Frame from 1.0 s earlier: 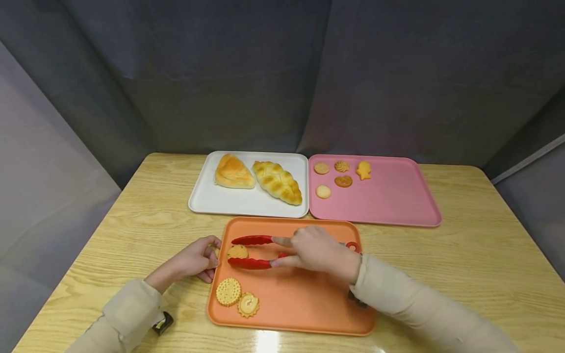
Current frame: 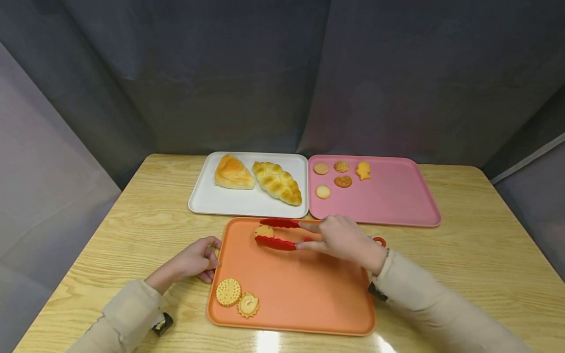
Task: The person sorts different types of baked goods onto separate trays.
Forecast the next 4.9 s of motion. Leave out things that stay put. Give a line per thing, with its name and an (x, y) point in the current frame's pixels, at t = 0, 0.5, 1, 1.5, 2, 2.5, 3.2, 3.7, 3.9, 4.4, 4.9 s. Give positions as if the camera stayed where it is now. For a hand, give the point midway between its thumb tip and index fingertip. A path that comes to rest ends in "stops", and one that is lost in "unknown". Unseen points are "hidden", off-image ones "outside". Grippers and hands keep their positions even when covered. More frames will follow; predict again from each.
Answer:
red kitchen tongs: (306, 239) (330, 224) (354, 218) (365, 218) (367, 219) (356, 236) (334, 262) (324, 284) (320, 284) (308, 287) (302, 288)
chocolate chip cookie: (264, 232) (288, 212) (313, 204) (324, 204) stops
right hand: (307, 236) (331, 222) (354, 214) (365, 216) (368, 217) (356, 233) (334, 258) (323, 278) (317, 280) (304, 284) (299, 286)

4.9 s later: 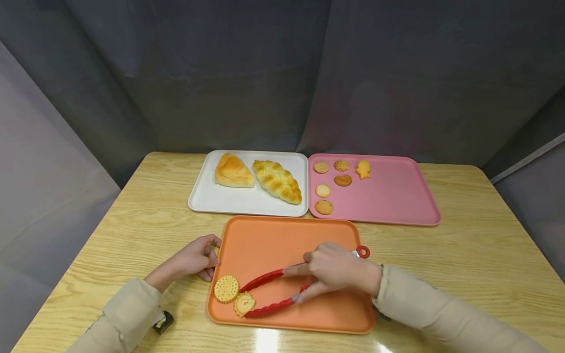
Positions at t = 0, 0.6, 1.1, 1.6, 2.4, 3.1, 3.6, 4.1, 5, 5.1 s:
red kitchen tongs: (302, 286) (312, 277) (331, 262) (352, 246) (378, 222) (385, 208) (387, 210) (376, 222) (349, 241) (344, 245)
scalloped swirl cookie: (245, 304) (255, 288) (274, 264) (295, 241) (325, 210) (338, 195) stops
right hand: (299, 285) (311, 273) (330, 259) (351, 243) (377, 220) (384, 206) (386, 207) (374, 219) (344, 239) (341, 241)

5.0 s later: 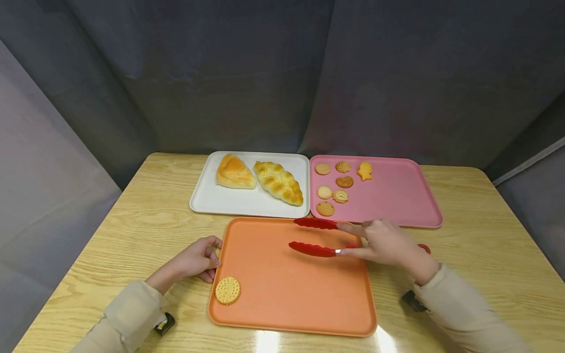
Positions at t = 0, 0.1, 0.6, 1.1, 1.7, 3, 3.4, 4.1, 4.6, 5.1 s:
red kitchen tongs: (350, 243) (346, 247) (326, 261) (305, 273) (290, 279) (282, 280) (296, 278) (327, 263) (350, 247) (368, 234)
large round dotted biscuit: (228, 290) (228, 290) (228, 290) (228, 290) (228, 290) (230, 289) (244, 285) (274, 261) (298, 238) (318, 220)
right hand: (346, 240) (342, 243) (323, 254) (302, 265) (287, 273) (279, 277) (293, 274) (323, 258) (347, 243) (365, 230)

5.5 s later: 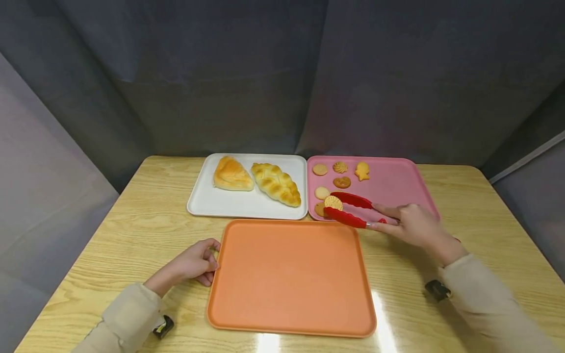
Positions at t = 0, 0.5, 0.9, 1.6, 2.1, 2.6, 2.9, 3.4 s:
red kitchen tongs: (380, 221) (392, 210) (396, 208) (404, 213) (421, 233) (437, 255) (439, 274) hidden
large round dotted biscuit: (333, 204) (351, 193) (356, 191) stops
right hand: (378, 216) (391, 207) (395, 205) (405, 207) (425, 220) (438, 250) (446, 267) unknown

